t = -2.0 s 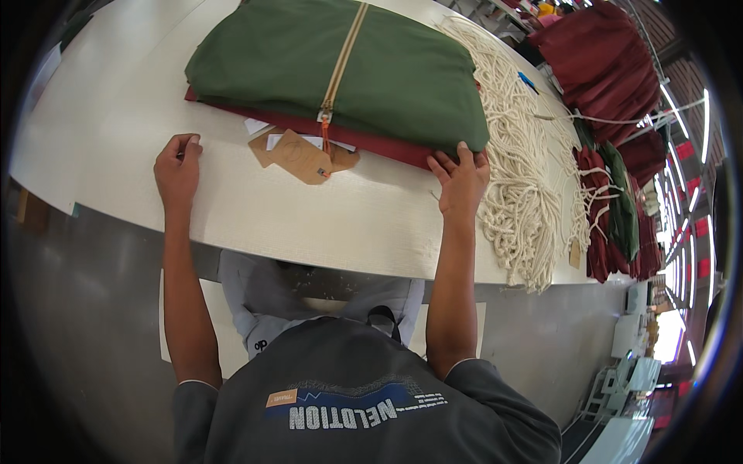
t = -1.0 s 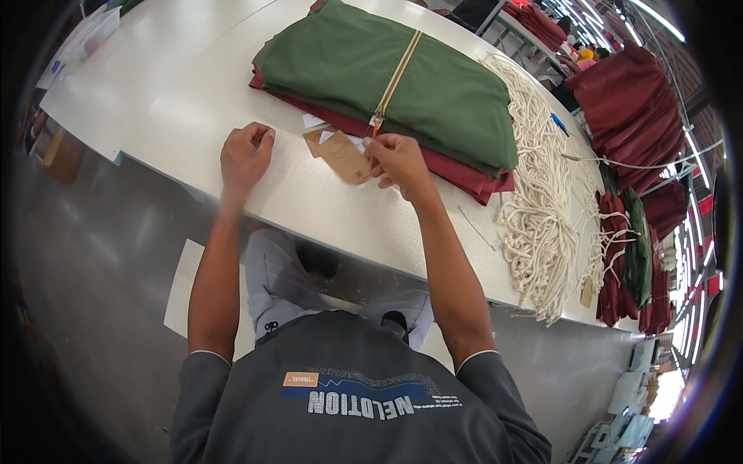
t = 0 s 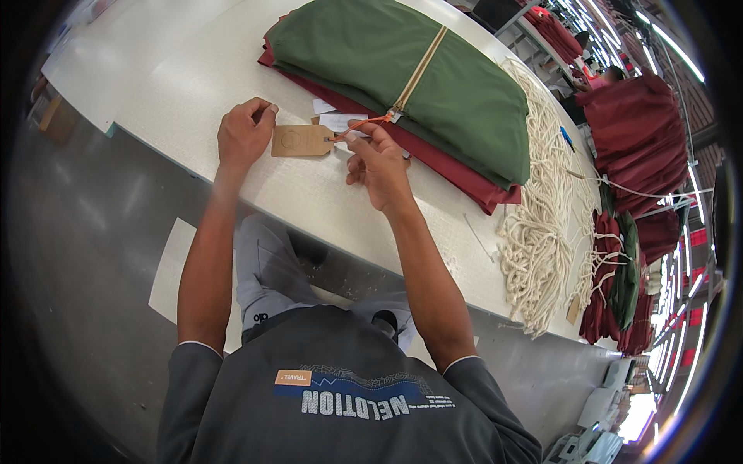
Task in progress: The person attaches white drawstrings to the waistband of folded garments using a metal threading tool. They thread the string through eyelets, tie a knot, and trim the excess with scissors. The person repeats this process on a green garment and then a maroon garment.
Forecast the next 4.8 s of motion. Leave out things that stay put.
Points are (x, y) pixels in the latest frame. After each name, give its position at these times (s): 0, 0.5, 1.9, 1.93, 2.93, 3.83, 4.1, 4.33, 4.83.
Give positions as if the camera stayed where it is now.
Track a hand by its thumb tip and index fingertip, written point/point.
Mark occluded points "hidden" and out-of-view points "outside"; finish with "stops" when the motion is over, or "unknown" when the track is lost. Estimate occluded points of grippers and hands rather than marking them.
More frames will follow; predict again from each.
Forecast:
green hooded jacket: (404, 81) (404, 81) (404, 81) (404, 81) (404, 81) (405, 67) (410, 60) (414, 63) (416, 54)
brown and white hang tags: (304, 140) (356, 137) (470, 81) (470, 81) (472, 83) (472, 82) hidden hidden hidden
left hand: (272, 108)/(269, 113) (271, 108)/(269, 114) (270, 108)/(270, 112) (270, 108)/(270, 112) (270, 109)/(271, 113) (273, 106)/(273, 111) (332, 91)/(335, 84) (402, 106)/(405, 84) (423, 93)/(424, 78)
right hand: (348, 135)/(349, 130) (393, 105)/(379, 113) (448, 94)/(424, 81) (447, 94)/(424, 82) (420, 87)/(437, 90) (407, 103)/(415, 81) (452, 51)/(455, 45) (466, 38)/(472, 33) (467, 42)/(470, 38)

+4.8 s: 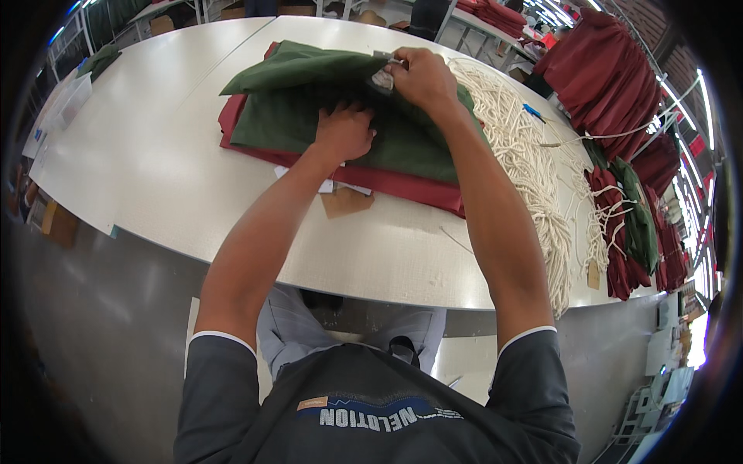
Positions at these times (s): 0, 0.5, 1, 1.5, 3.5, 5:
green hooded jacket: (354, 93) (348, 102) (363, 154) stops
white drawstring: hidden hidden hidden hidden (490, 349) (348, 194)
left hand: (369, 129)/(366, 114) (333, 153)/(329, 153) (269, 333)/(267, 310) (248, 234)/(255, 240) (277, 296)/(289, 313) (378, 283)/(403, 253)
right hand: (386, 68)/(391, 62) (390, 84)/(392, 80) (491, 217)/(485, 223) (551, 280)/(552, 279) unknown

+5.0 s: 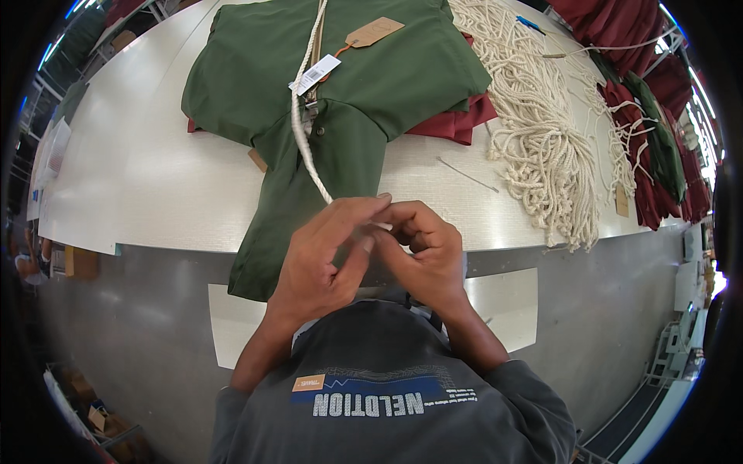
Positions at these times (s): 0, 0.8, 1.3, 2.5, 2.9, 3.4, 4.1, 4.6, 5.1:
white drawstring: (304, 145) (315, 125) (315, 130) (311, 138) (311, 136) (311, 135) (310, 132) (308, 132) (314, 140)
metal threading tool: (467, 174) (459, 178) (476, 210) (439, 230) (477, 228) (450, 233) (442, 245) (452, 247) (434, 221)
left hand: (361, 240)/(380, 202) (352, 243)/(354, 233) (360, 248)/(363, 240) (347, 251)/(348, 242) unknown
right hand: (372, 233)/(378, 216) (479, 216)/(478, 197) (494, 256)/(490, 235) (467, 262)/(462, 246) (496, 264)/(494, 249) (474, 268)/(470, 253) (468, 269)/(465, 260) (478, 273)/(474, 261) (439, 259)/(440, 251)

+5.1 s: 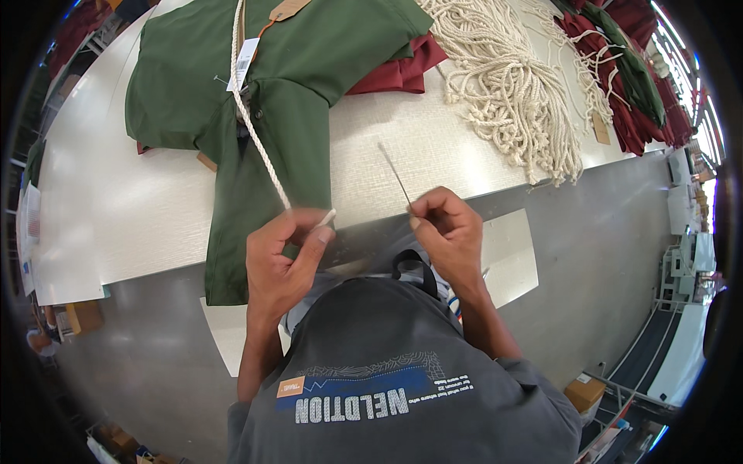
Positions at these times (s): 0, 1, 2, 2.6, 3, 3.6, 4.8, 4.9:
white drawstring: (250, 125) (253, 103) (267, 132) (272, 134) stops
metal threading tool: (398, 180) (341, 166) (360, 182) (361, 178) (359, 176) (362, 175) (371, 179) (374, 179)
left hand: (325, 229)/(325, 218) (300, 226)/(293, 228) (315, 225)/(326, 220) (317, 226)/(331, 225) (317, 227)/(334, 226) (321, 232)/(337, 227) (332, 238)/(339, 232) (333, 239)/(340, 233)
right hand: (412, 220)/(411, 210) (334, 178)/(339, 179) (369, 165)/(368, 169) (367, 165)/(366, 171) (361, 168)/(360, 172) (364, 165)/(363, 169) (380, 157)/(380, 162) (382, 156)/(382, 161)

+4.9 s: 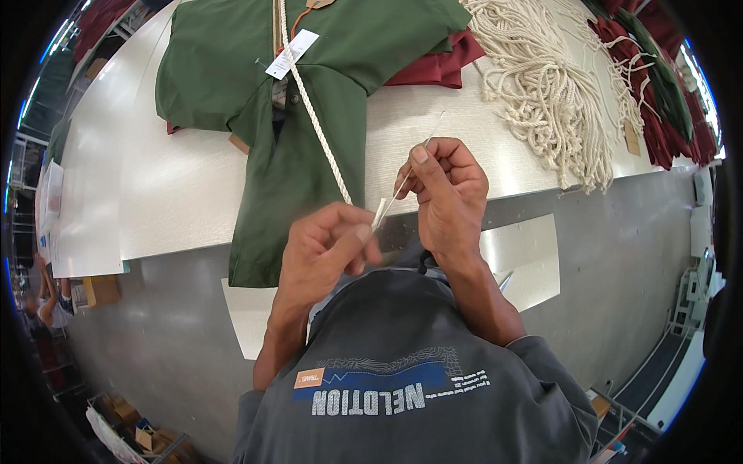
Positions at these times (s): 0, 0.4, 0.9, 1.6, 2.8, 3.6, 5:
green hooded jacket: (311, 72) (311, 72) (311, 72) (311, 72) (281, 65) (281, 48) (285, 54)
white drawstring: (312, 116) (312, 114) (311, 114) (288, 92) outside outside outside
metal threading tool: (410, 171) (411, 167) (419, 161) (414, 141) (342, 60) (305, 68) hidden
left hand: (364, 228)/(372, 223) (369, 230)/(376, 224) (370, 219)/(374, 221) (361, 198)/(370, 185) (311, 95)/(311, 96) (290, 93)/(294, 95) (285, 117)/(287, 112)
right hand: (419, 147)/(419, 153) (420, 143)/(423, 148) (415, 152)/(425, 156) (400, 170)/(396, 163) (388, 36)/(386, 32) (328, 51)/(328, 47) (299, 92)/(302, 88)

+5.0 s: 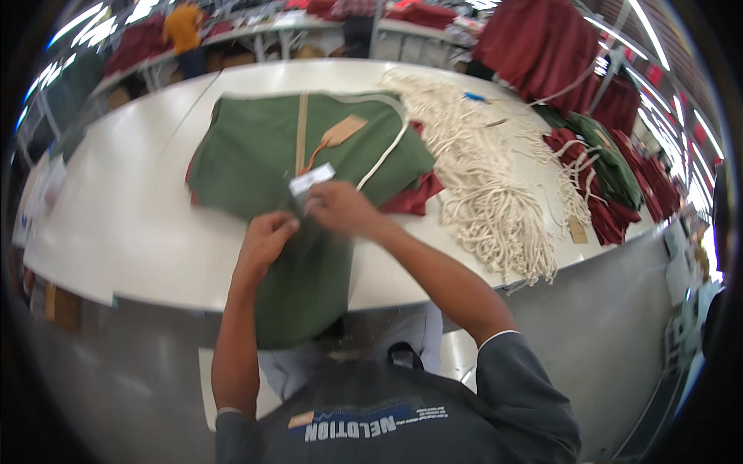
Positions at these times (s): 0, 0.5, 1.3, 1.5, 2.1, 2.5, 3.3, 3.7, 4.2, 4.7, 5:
green hooded jacket: (302, 174) (294, 186) (337, 141) (295, 138) (288, 184) (318, 169) (322, 164) (323, 162) (310, 176) (320, 169) (333, 162)
white drawstring: (402, 130) (387, 138) hidden hidden (401, 125) (396, 138) stops
left hand: (295, 224)/(296, 221) (237, 375)/(218, 381) (265, 376)/(246, 381) (260, 371)/(241, 376) (250, 329)/(241, 325) (263, 319)/(251, 313) (254, 317)/(241, 307) (261, 329)/(250, 315) (266, 365)/(259, 349) (308, 235)/(305, 230) (306, 231)/(304, 235)
right hand: (309, 207)/(310, 204) (348, 218)/(342, 204) (416, 216)/(408, 200) (389, 206)/(381, 195) (335, 229)/(329, 205) (320, 241)/(318, 218) (315, 245)/(311, 220) (318, 238)/(314, 217) (323, 226)/(320, 220) (328, 216)/(325, 214) (322, 221)/(317, 214)

